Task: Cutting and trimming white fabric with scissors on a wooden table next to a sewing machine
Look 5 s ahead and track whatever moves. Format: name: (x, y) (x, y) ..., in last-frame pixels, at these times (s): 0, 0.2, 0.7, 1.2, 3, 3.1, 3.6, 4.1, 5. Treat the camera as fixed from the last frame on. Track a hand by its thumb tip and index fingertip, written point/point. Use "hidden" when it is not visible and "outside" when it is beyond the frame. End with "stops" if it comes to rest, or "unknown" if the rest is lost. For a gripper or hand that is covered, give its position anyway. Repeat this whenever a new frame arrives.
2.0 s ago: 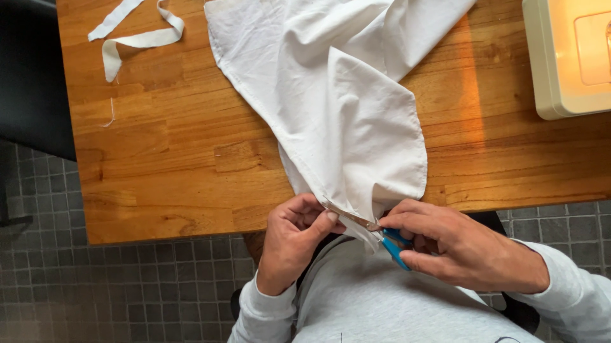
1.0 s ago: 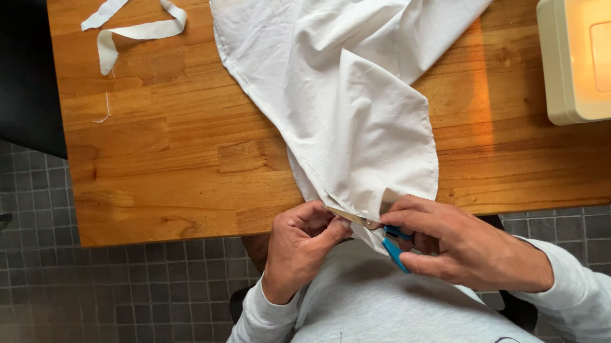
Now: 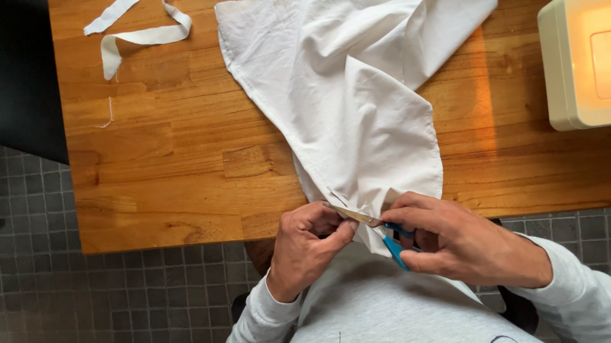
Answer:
blue-handled scissors: (373, 222) (374, 222) (378, 220) (404, 185) hidden outside outside (382, 174) (315, 226)
large white fabric piece: (353, 105) (353, 105) (353, 104) (354, 108) (347, 100) (350, 101) (373, 111) (381, 98) (364, 130)
left hand: (356, 223)/(351, 227) (354, 220)/(351, 224) (353, 220)/(345, 228) (335, 220)/(331, 214) (346, 227)/(344, 203) (363, 235)/(357, 214) (342, 256)/(347, 250) (262, 62)/(254, 64) (274, 233)/(261, 218)
right hand: (400, 259)/(372, 226) (402, 253)/(375, 225) (406, 247)/(376, 221) (389, 225)/(383, 195) unknown

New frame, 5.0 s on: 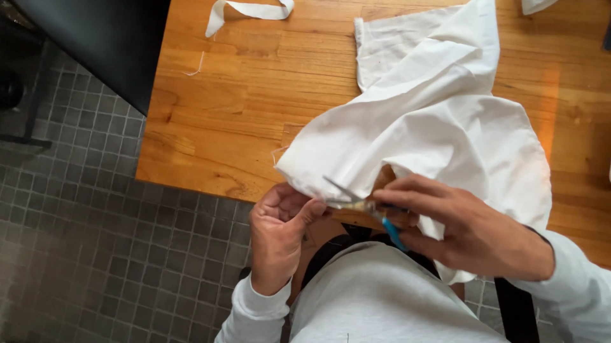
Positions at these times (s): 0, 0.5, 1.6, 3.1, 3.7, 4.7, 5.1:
left hand: (323, 204)/(312, 189) (332, 203)/(313, 180) (341, 210)/(322, 189) (331, 204)/(315, 188) stops
right hand: (401, 236)/(369, 197) (391, 231)/(364, 203) (391, 232)/(363, 204) (397, 222)/(367, 203) (397, 220)/(365, 203) (391, 223)/(361, 198) (398, 218)/(364, 197)

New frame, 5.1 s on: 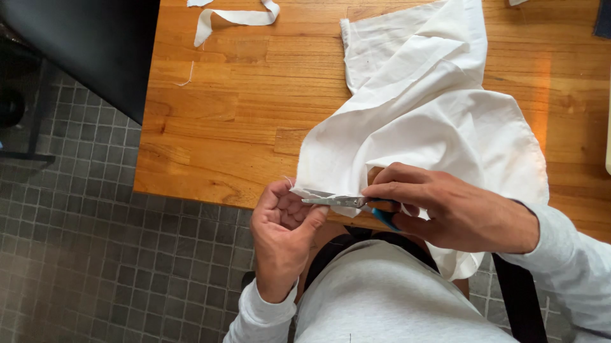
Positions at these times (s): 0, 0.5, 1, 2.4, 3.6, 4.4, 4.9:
blue-handled scissors: (352, 201) (353, 197) (348, 199) (332, 175) (305, 155) (322, 180) (329, 185)
large white fabric piece: (430, 128) (430, 128) (431, 128) (422, 125) (399, 114) (397, 122) (405, 123)
left hand: (328, 207)/(304, 185) (319, 202)/(298, 181) (319, 204)/(296, 183) (309, 199)/(293, 183) (290, 177)/(288, 169) (298, 187)/(294, 184) (305, 195)/(299, 187)
right hand: (392, 217)/(356, 198) (389, 214)/(353, 195) (384, 219)/(350, 196) (361, 190)/(329, 167) (336, 160)/(313, 154) (359, 194)/(332, 173) (370, 210)/(337, 179)

